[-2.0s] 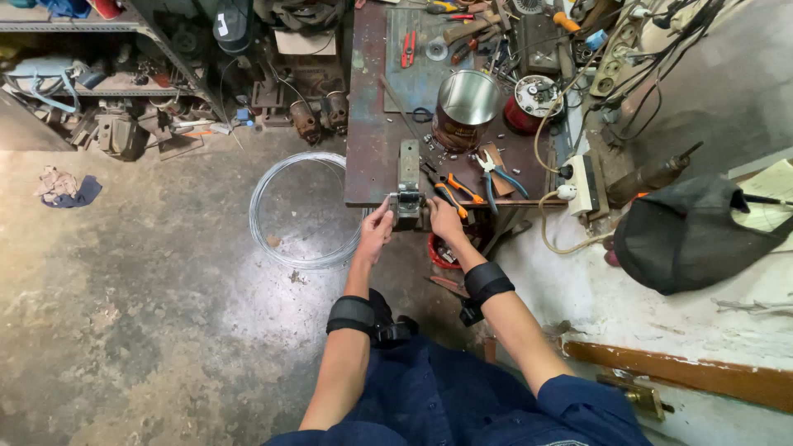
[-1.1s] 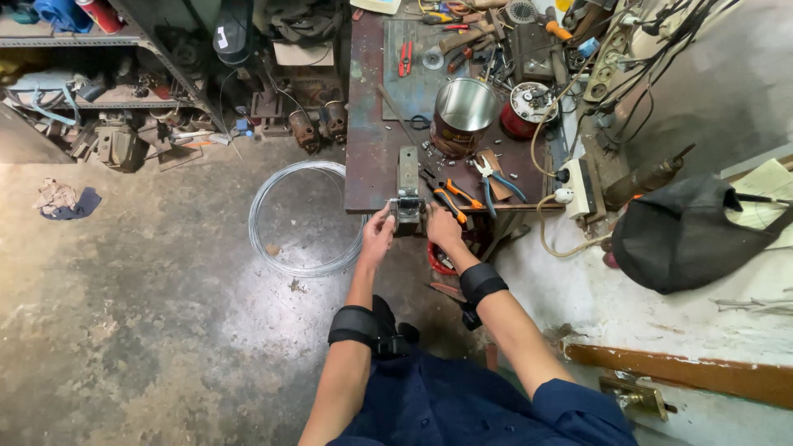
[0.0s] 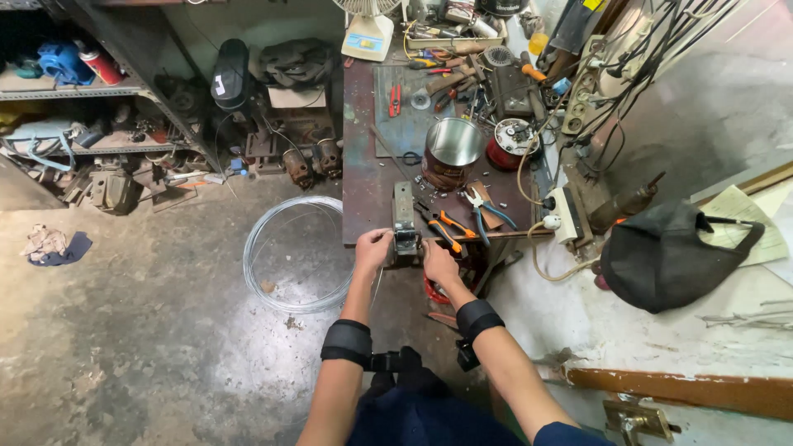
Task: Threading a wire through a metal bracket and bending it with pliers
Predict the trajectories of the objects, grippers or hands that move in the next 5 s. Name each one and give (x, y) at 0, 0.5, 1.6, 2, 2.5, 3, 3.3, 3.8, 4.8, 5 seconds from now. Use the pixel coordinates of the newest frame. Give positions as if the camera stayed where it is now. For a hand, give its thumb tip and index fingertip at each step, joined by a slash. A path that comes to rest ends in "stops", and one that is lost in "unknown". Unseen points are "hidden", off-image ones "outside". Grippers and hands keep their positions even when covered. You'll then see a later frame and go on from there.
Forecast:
long straight piece of wire: (378, 281) (376, 274) hidden hidden (373, 278) (370, 269) (369, 264) (366, 254) (362, 242) (362, 243)
metal vise handle: (421, 248) (419, 234) (424, 251) (420, 243) (423, 212) (422, 246) (421, 246) (417, 244) stops
left hand: (391, 232)/(392, 230) (389, 226)/(389, 228) (393, 228)/(391, 224) (392, 226)/(391, 226) (391, 228)/(391, 231) (335, 213)/(333, 211) (375, 191)/(369, 180) (405, 194)/(399, 178) (405, 202)/(399, 184) (406, 203)/(399, 186)
right hand: (424, 243)/(425, 243) (420, 226)/(423, 231) (428, 255)/(430, 260) (423, 248)/(422, 248) (423, 200)/(424, 200) (429, 257)/(427, 252) (430, 256)/(422, 247) (424, 265)/(416, 244) (430, 250)/(432, 239) (436, 250)/(441, 227)

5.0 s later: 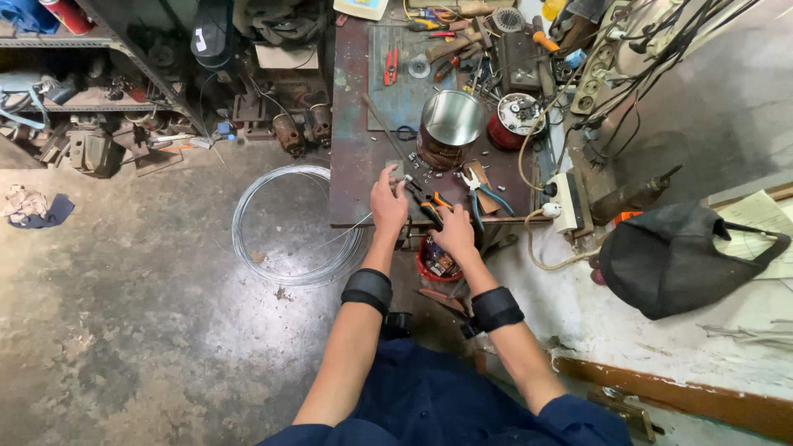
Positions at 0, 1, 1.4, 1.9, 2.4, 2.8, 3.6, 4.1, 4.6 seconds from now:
orange-and-black handled cutters: (430, 207) (438, 206) (436, 213) (433, 219) (432, 220) (432, 219) (430, 219) (428, 220) (422, 223)
right hand: (432, 234)/(438, 209) (452, 221)/(451, 215) (452, 228)/(453, 223) (451, 230)/(448, 223) (451, 233)/(447, 222) (449, 230)/(446, 221) (447, 229)/(445, 217) (445, 223)/(439, 212) (423, 230)/(423, 224)

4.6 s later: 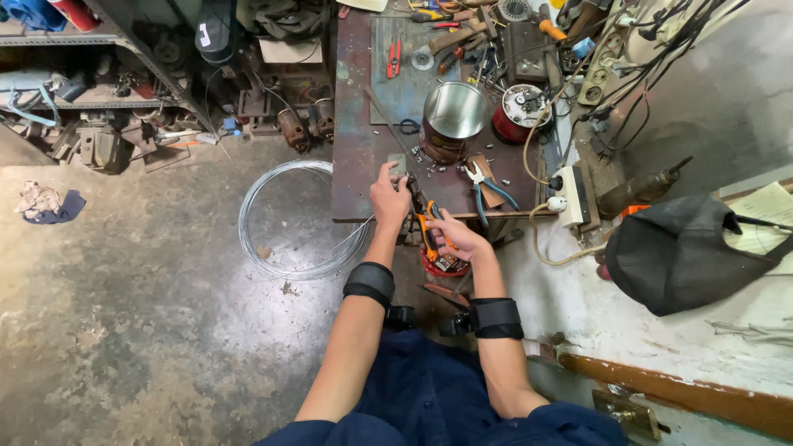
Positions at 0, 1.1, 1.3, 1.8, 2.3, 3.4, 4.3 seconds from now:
orange-and-black handled cutters: (425, 216) (427, 218) (428, 216) (442, 213) (438, 207) (445, 199) (443, 198)
long straight piece of wire: (356, 233) (364, 236) (364, 236) (362, 241) (364, 238) (365, 226) (270, 192)
left hand: (404, 179)/(396, 163) (406, 179)/(397, 163) (405, 178)/(399, 163) (404, 179)/(398, 166) (405, 179)/(401, 168) (396, 175)/(387, 158) (388, 162)/(373, 137)
right hand: (427, 223)/(426, 217) (432, 236)/(434, 222) (433, 233)/(436, 219) (444, 231)/(461, 218) (438, 225)/(459, 203) (431, 213)/(435, 186) (429, 217)/(433, 190)

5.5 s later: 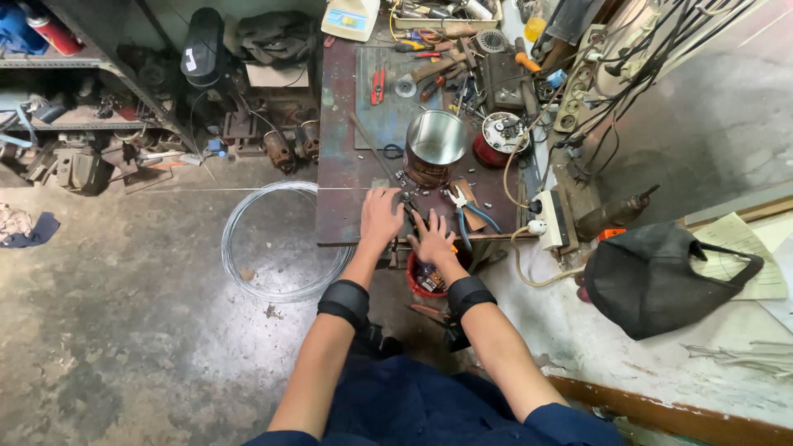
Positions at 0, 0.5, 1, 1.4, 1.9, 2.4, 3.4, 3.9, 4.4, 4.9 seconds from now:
small coiled wire ring: hidden hidden hidden hidden (427, 205) (421, 203) (416, 203) (406, 195) stops
right hand: (409, 237)/(414, 211) (407, 239)/(415, 214) (407, 202)/(403, 198) (403, 199)/(402, 194) (426, 207)/(428, 205) (422, 208)/(424, 194) (417, 208)/(421, 193) (456, 234)/(475, 218) (457, 242)/(476, 217) (468, 236)/(477, 218)

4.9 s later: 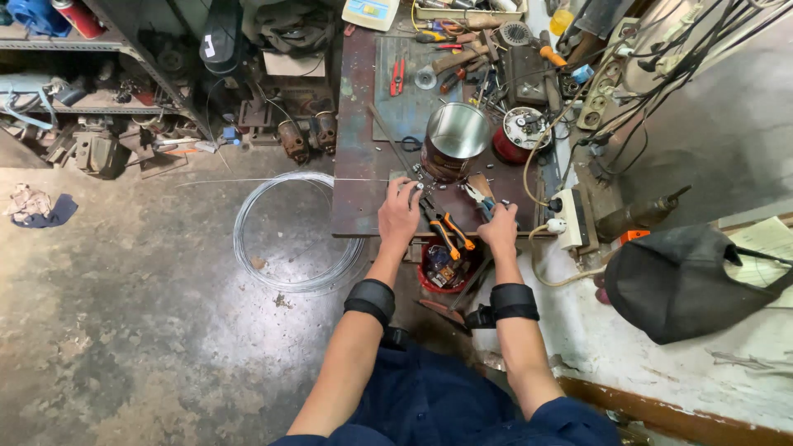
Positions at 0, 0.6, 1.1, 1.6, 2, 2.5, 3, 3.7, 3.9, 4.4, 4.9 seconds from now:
blue-handled pliers: (484, 204) (469, 204) (452, 196) stops
right hand: (483, 230)/(493, 212) (471, 223)/(479, 215) (452, 215)/(462, 208) (455, 213)/(464, 200) (453, 214)/(464, 177) (454, 213)/(460, 184) (450, 207)/(459, 183) (453, 212)/(457, 185) (456, 210)/(458, 181) (454, 212)/(458, 188) (453, 215)/(461, 188)

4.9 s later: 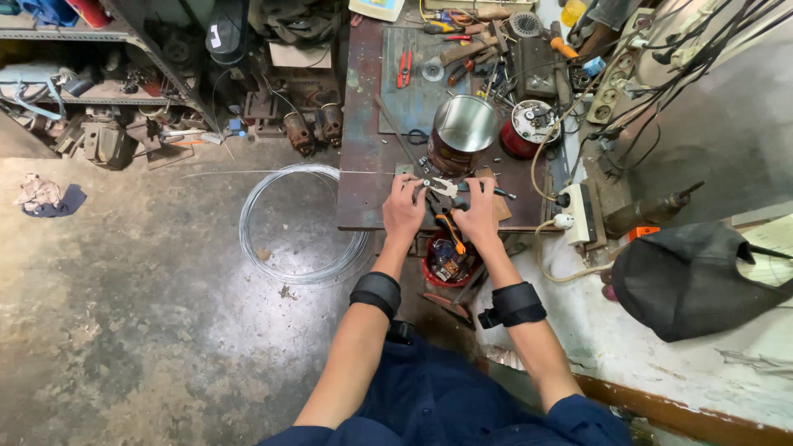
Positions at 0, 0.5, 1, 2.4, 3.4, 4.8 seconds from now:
blue-handled pliers: (460, 192) (496, 204) (496, 204) (509, 211) stops
small coiled wire ring: (425, 183) (428, 186) (428, 186) (473, 147) hidden hidden
right hand: (457, 209)/(466, 182) (488, 216)/(504, 198) (485, 217)/(506, 199) (471, 151)/(477, 139) (470, 185)/(471, 174) (432, 232)/(451, 202)

